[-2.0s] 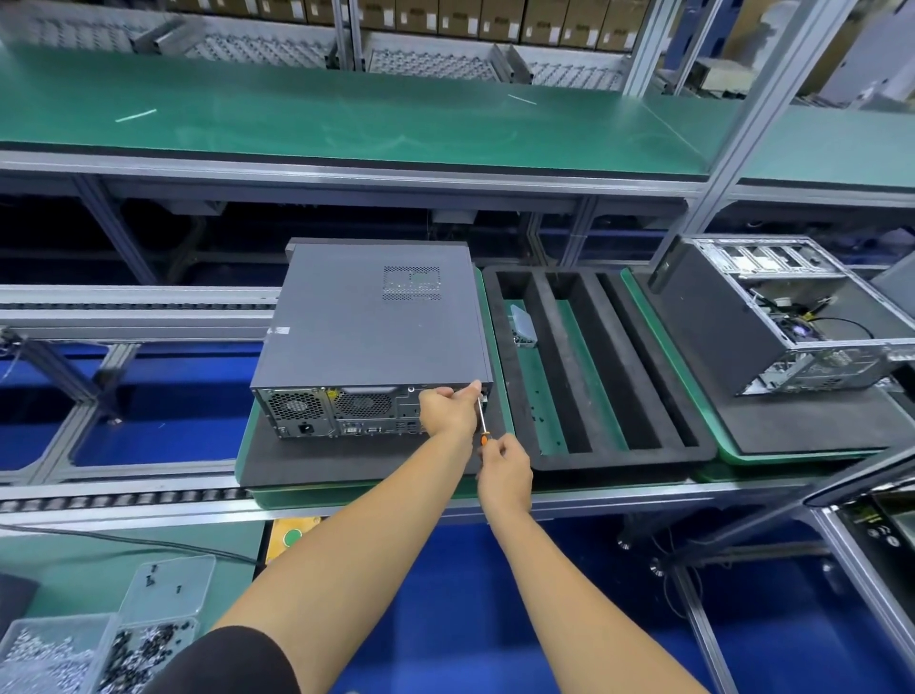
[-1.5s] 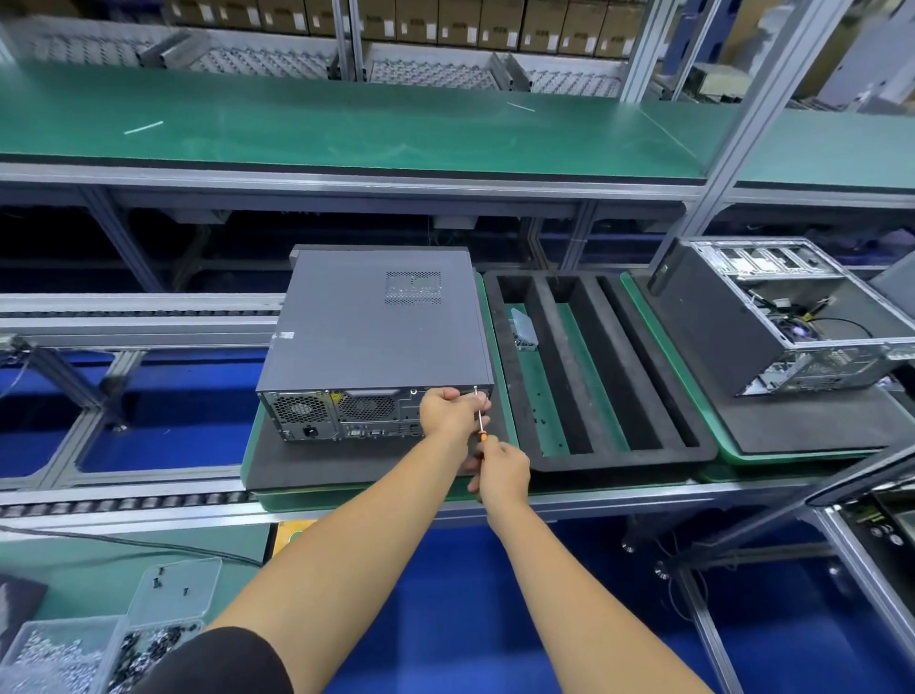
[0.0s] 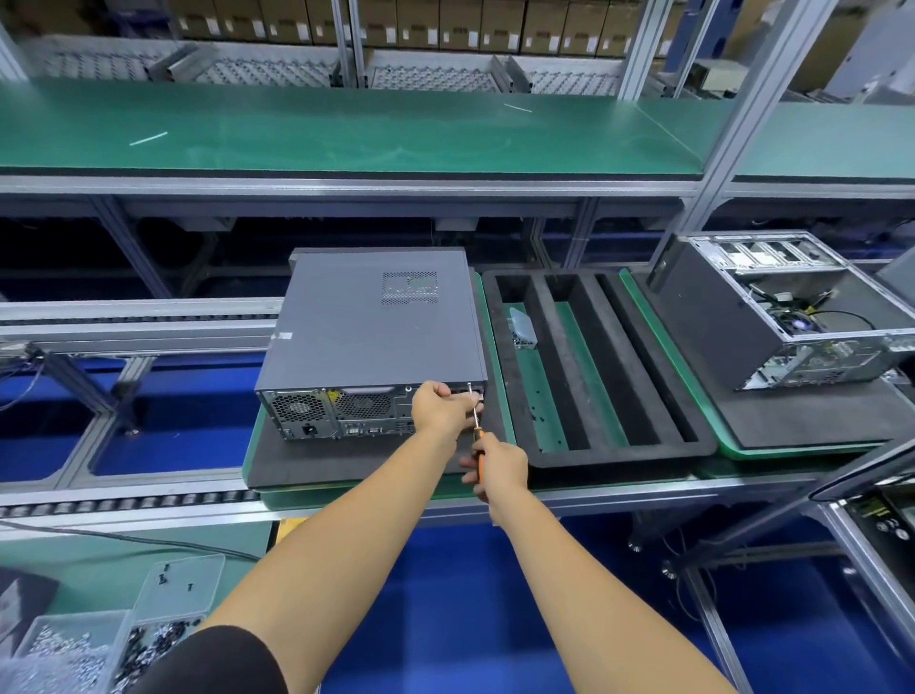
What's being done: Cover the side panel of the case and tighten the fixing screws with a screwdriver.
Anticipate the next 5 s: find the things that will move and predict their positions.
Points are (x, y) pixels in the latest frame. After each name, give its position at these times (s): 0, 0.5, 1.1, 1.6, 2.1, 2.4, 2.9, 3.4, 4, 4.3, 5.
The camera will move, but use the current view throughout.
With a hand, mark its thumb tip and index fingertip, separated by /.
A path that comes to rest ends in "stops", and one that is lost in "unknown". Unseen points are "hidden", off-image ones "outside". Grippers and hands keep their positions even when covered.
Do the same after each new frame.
orange-handled screwdriver: (478, 432) (482, 431) (479, 433) (482, 434) (484, 437) (479, 442) (294, 527) (214, 579) stops
left hand: (470, 405)/(448, 394) (474, 396)/(457, 399) (472, 392)/(449, 399) (471, 394)/(449, 394) (466, 388)/(450, 395) (445, 404)/(438, 399) (265, 522)/(264, 521) (115, 637)/(124, 626) (39, 648)/(37, 651) (53, 646)/(38, 631) (81, 648)/(74, 629)
right hand: (480, 448)/(469, 456) (487, 447)/(473, 455) (487, 448)/(469, 456) (486, 445)/(485, 454) (487, 447)/(487, 455) (484, 458)/(484, 466) (305, 543)/(311, 544) (228, 587)/(232, 584) (219, 588)/(226, 586) stops

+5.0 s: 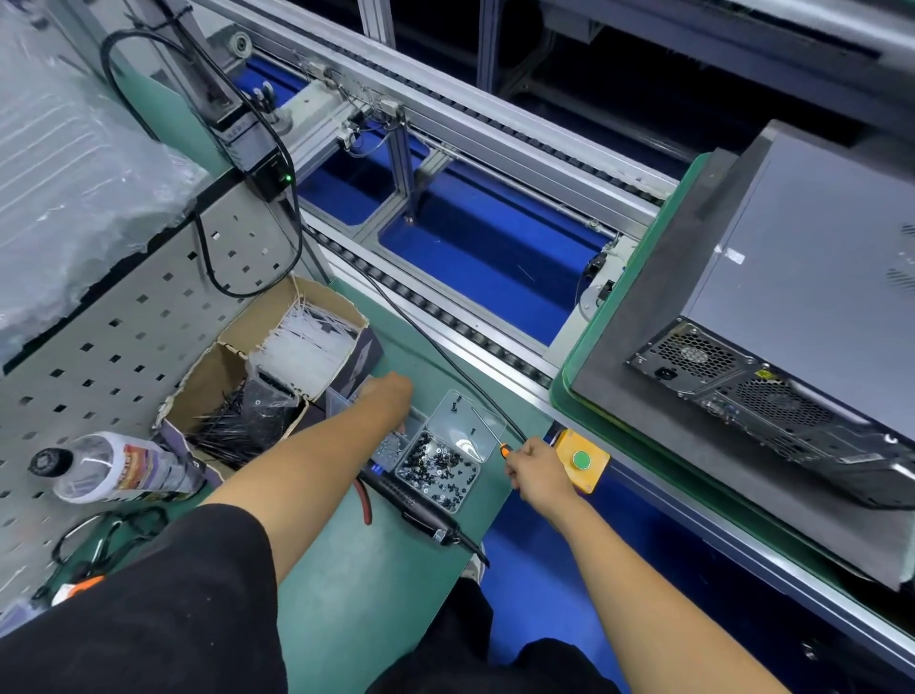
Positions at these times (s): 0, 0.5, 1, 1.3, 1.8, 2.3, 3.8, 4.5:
orange-handled screwdriver: (505, 449) (505, 452) (513, 460) (517, 462) (529, 469) (603, 489) (830, 565) (848, 561)
left hand: (394, 423)/(390, 401) (401, 424)/(398, 411) (428, 472)/(436, 463) (437, 470)/(447, 469) (452, 473)/(456, 467) (541, 459)/(544, 451) (763, 473)/(782, 475) (768, 464)/(793, 465)
right hand: (512, 460)/(517, 464) (511, 463)/(520, 467) (520, 470)/(529, 472) (522, 471)/(532, 476) (534, 480)/(542, 486) (614, 511)/(615, 516) (832, 576)/(857, 602) (847, 564)/(871, 594)

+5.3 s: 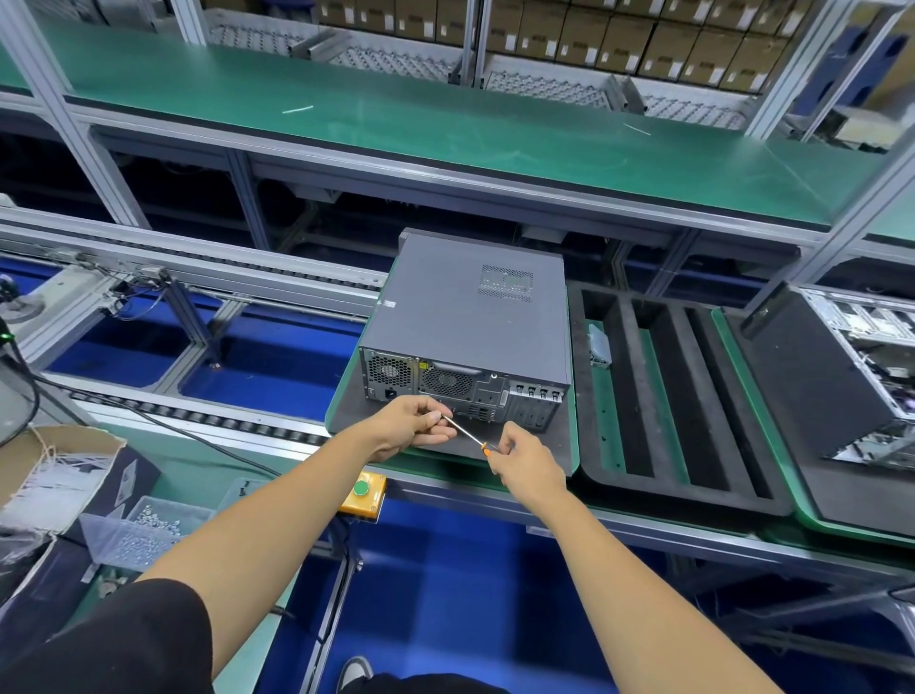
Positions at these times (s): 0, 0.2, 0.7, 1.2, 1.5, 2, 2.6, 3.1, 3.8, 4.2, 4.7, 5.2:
orange-handled screwdriver: (486, 449) (487, 449) (504, 445) (540, 444) (556, 440) stops
small screw: (443, 416) (444, 422) (464, 408) (525, 394) (550, 394) (552, 387) hidden hidden hidden hidden hidden hidden
left hand: (437, 418)/(449, 419) (439, 421)/(451, 425) (457, 406)/(470, 412) (520, 391)/(534, 402) (547, 387)/(561, 401) (548, 381)/(563, 395) (548, 379)/(563, 395) (545, 386)/(562, 394) (546, 389)/(559, 402) (552, 395)/(560, 410) stops
right hand: (492, 456)/(505, 459) (494, 453)/(511, 459) (503, 446)/(524, 459) (541, 461)/(549, 469) (555, 452)/(559, 462) (557, 445)/(563, 455) (554, 445)/(559, 453) (551, 446)/(559, 455) (557, 449)/(547, 449) (554, 445)/(542, 450) stops

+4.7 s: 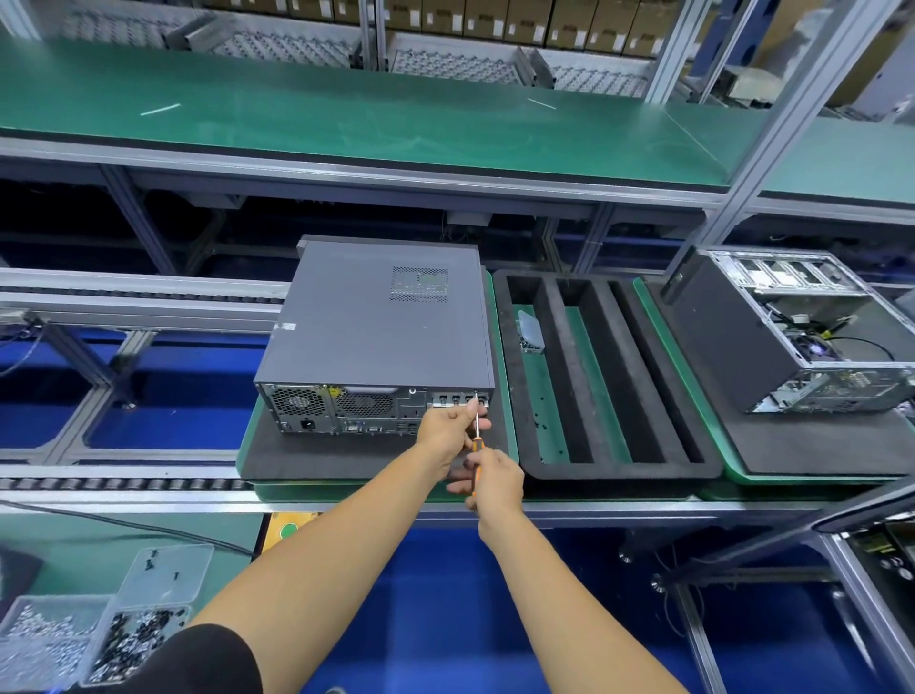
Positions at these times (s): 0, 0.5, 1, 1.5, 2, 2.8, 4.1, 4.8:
left hand: (474, 402)/(485, 418) (474, 404)/(485, 417) (470, 411)/(481, 411) (476, 407)/(483, 412) (449, 354)/(454, 365) stops
right hand: (475, 459)/(468, 467) (480, 456)/(466, 463) (472, 457)/(459, 457) (473, 459)/(466, 459) (483, 450)/(477, 462) (465, 451)/(473, 458) (458, 449)/(474, 456) (480, 454)/(491, 461)

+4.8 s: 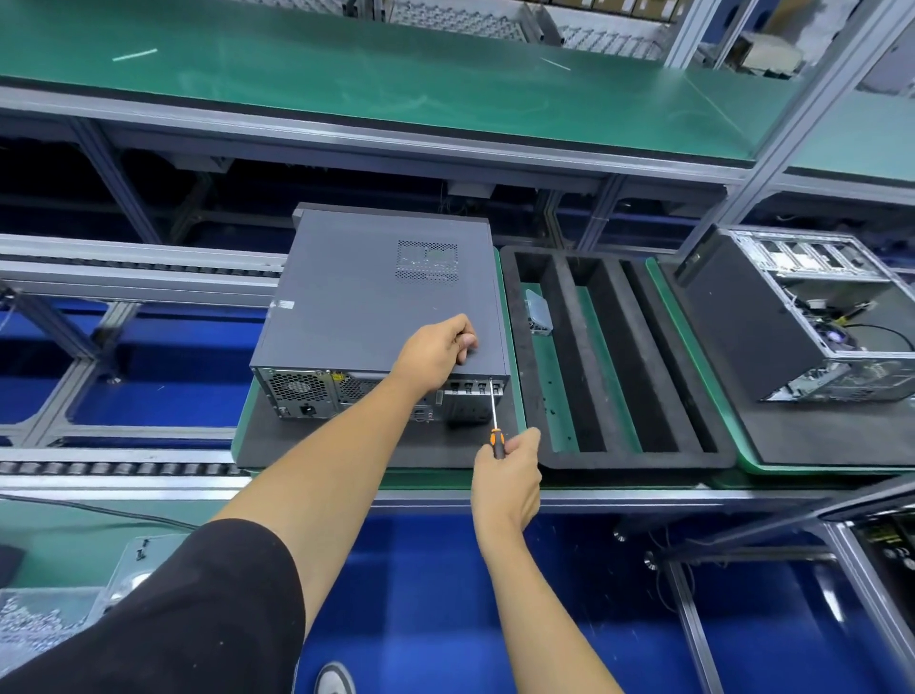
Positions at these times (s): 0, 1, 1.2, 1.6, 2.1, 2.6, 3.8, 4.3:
orange-handled screwdriver: (496, 435) (496, 428) (497, 431) (491, 433) (491, 441) (492, 441) (140, 575) (155, 616)
left hand: (459, 337)/(466, 351) (461, 336)/(468, 351) (460, 337)/(467, 352) (460, 337)/(467, 351) (460, 337)/(466, 352) (422, 327)/(435, 318) (117, 609)/(139, 596) (149, 615)/(143, 595)
right hand: (495, 446)/(507, 454) (491, 444)/(498, 451) (494, 445)/(499, 455) (489, 440)/(484, 446) (479, 439)/(482, 448) (482, 447)/(484, 448) (273, 572)/(271, 551) (275, 574)/(278, 543)

